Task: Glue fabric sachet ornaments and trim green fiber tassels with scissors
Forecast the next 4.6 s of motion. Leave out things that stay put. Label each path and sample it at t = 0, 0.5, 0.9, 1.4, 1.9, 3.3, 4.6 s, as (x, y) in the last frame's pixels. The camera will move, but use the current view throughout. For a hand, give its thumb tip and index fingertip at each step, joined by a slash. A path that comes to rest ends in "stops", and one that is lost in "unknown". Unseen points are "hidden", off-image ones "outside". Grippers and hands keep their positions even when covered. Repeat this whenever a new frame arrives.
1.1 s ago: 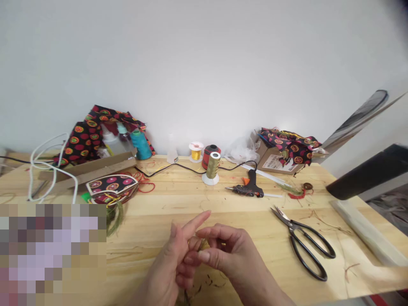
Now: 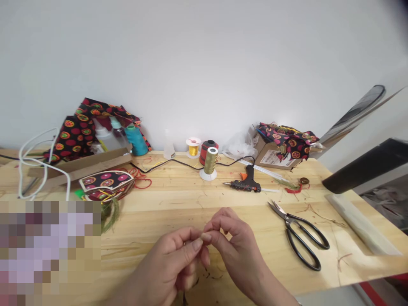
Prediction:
green fiber tassel bundle: (196, 247) (197, 245) (194, 240) (205, 247) (207, 233) (206, 223) (210, 232)
left hand: (208, 236)/(212, 246) (206, 236)/(205, 252) (202, 230)/(203, 244) (215, 233)/(220, 241) (214, 225)/(219, 241) (213, 222)/(217, 234) (216, 222)/(218, 240)
right hand: (206, 234)/(205, 241) (226, 212)/(225, 221) (230, 260)/(236, 274) (237, 240)/(230, 253) (231, 214)/(226, 226) (214, 215)/(216, 226) (216, 228)/(213, 222)

